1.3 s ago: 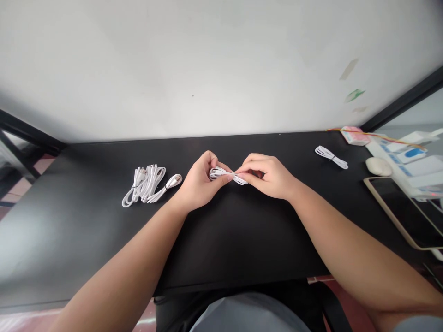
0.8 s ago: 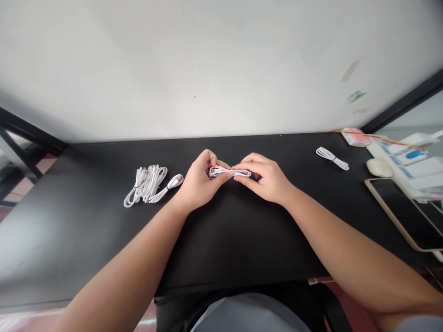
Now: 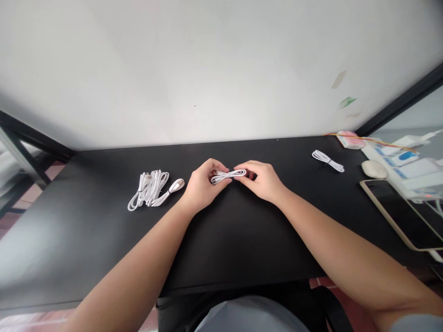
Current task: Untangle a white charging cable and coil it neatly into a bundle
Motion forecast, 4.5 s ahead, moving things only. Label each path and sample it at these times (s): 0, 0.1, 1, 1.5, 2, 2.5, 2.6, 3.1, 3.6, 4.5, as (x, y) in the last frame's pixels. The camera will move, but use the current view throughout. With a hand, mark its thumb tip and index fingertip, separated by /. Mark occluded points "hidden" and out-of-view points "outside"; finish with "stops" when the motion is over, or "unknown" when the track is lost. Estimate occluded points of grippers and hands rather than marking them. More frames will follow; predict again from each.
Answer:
coiled white charging cable: (229, 175) (229, 174) (175, 176) (160, 189) stops
coiled white charging cable: (328, 161) (328, 161) (328, 161) (328, 161) (328, 161) (328, 161) (328, 161) (328, 161) (329, 160) (292, 155)
left hand: (231, 180)/(226, 172) (230, 181)/(226, 172) (179, 184)/(171, 178) (168, 192)/(158, 191) (193, 186)/(189, 182) (235, 178)/(235, 170) (235, 180)/(233, 168) (217, 171)/(214, 161) stops
right hand: (238, 177)/(234, 172) (239, 175)/(235, 171) (240, 178)/(236, 167) (239, 177)/(236, 170) (240, 176)/(237, 169) (249, 165)/(246, 160) (249, 165)/(245, 161) (282, 147)/(280, 142) (327, 173)/(324, 160) (298, 156)/(294, 152)

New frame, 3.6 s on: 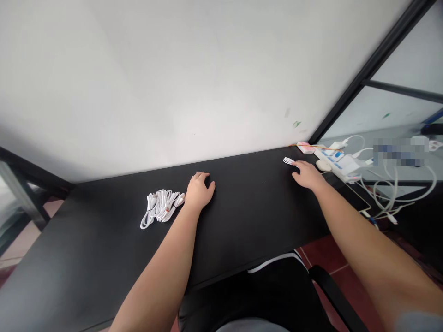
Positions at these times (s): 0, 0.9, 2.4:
coiled white charging cable: (293, 163) (268, 162) (233, 189)
left hand: (212, 182)/(209, 175) (213, 182)/(211, 176) (228, 176)/(231, 173)
right hand: (294, 172)/(291, 163) (272, 163)/(269, 160) (236, 181)/(237, 187)

